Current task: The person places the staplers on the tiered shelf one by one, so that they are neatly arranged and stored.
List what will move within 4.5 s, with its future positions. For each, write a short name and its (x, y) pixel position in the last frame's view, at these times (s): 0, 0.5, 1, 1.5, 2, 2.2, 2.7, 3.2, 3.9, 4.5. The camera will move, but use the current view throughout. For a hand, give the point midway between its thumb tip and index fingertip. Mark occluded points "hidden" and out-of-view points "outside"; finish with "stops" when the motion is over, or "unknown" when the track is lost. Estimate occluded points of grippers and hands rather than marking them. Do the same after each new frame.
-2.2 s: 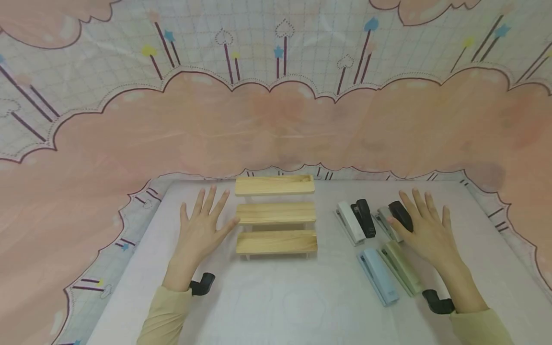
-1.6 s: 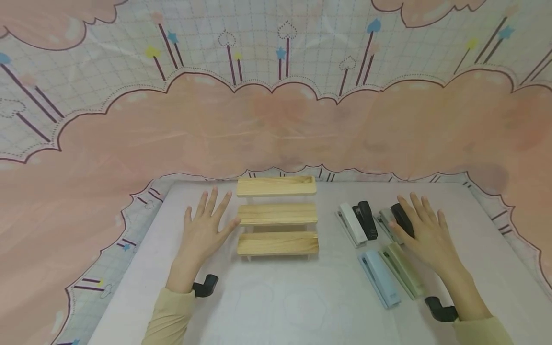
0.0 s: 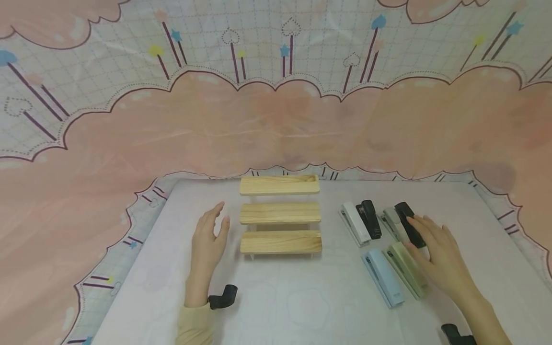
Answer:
light green stapler: (407, 269) (407, 269) (407, 269) (407, 269) (407, 269) (407, 269) (405, 269) (405, 269) (404, 262) (398, 243)
left hand: (221, 210) (224, 219) (229, 226) (234, 233) (238, 238) stops
right hand: (401, 230) (404, 236) (406, 244) (405, 249) (402, 253) (401, 256) (398, 259) (398, 258) (398, 253) (393, 236)

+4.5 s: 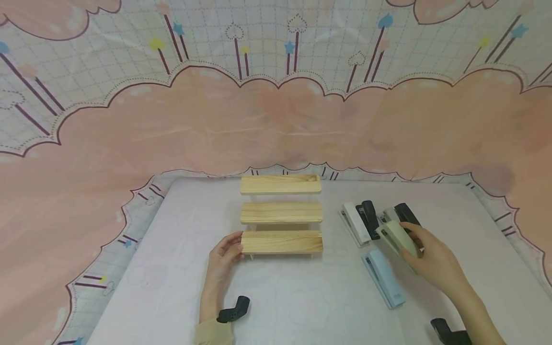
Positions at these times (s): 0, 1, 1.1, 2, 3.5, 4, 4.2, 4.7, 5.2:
light green stapler: (399, 243) (356, 201) (350, 197) (303, 179) (256, 175) stops
right hand: (395, 236) (349, 197) (344, 194) (293, 175) (245, 168) (245, 171) (245, 171) (253, 171) (268, 172)

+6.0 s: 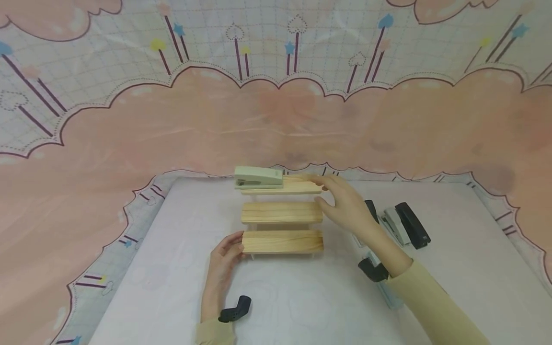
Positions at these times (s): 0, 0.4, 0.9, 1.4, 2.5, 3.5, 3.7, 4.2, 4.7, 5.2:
light blue stapler: (388, 287) (388, 287) (388, 287) (388, 287) (385, 276) (383, 276) (382, 273) (376, 259) (363, 236) (349, 219)
right hand: (308, 188) (332, 202) (365, 225) (380, 249) (376, 265) (376, 263) (375, 260) (370, 248) (360, 230) (349, 213)

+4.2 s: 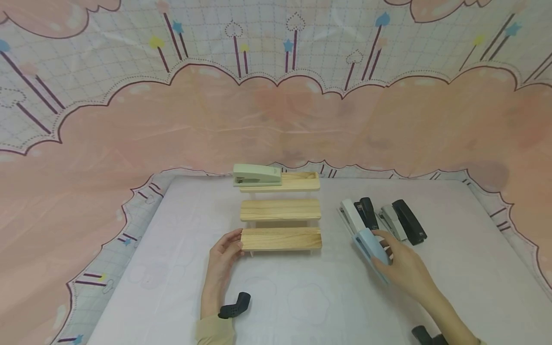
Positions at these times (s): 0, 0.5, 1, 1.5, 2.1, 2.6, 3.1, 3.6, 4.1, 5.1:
light blue stapler: (373, 252) (362, 229) (350, 213) (338, 195) (323, 182) (312, 177) (306, 172) stops
right hand: (367, 244) (358, 226) (347, 209) (334, 192) (319, 179) (307, 171) (298, 166) (296, 168) (296, 167) (319, 165)

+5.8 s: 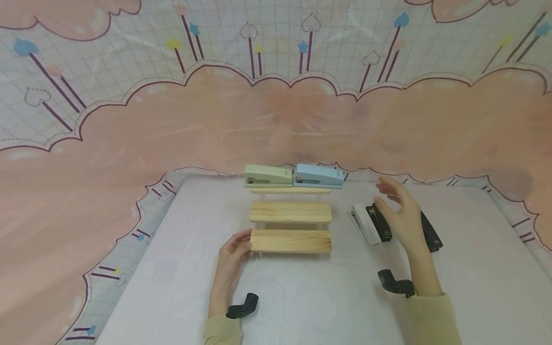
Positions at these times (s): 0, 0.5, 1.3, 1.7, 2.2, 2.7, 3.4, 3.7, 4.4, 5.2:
large black stapler: (430, 233) (430, 233) (430, 233) (430, 233) (439, 224) (437, 221) (443, 221) (448, 219) (460, 210) hidden
right hand: (372, 187) (400, 201) (422, 213) (423, 218) (422, 224) (421, 227) (426, 226) (431, 223) (430, 214) (415, 206)

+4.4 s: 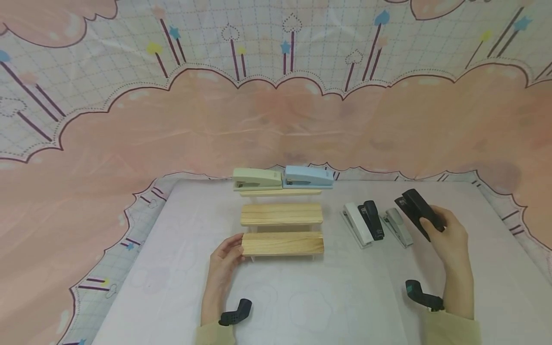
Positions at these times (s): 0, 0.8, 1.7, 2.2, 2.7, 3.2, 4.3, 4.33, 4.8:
large black stapler: (420, 212) (404, 204) (378, 206) (352, 206) (320, 199) (290, 201) (260, 206) (260, 206) (256, 207)
right hand: (420, 212) (404, 204) (378, 205) (354, 204) (321, 199) (289, 199) (260, 202) (259, 202) (255, 201)

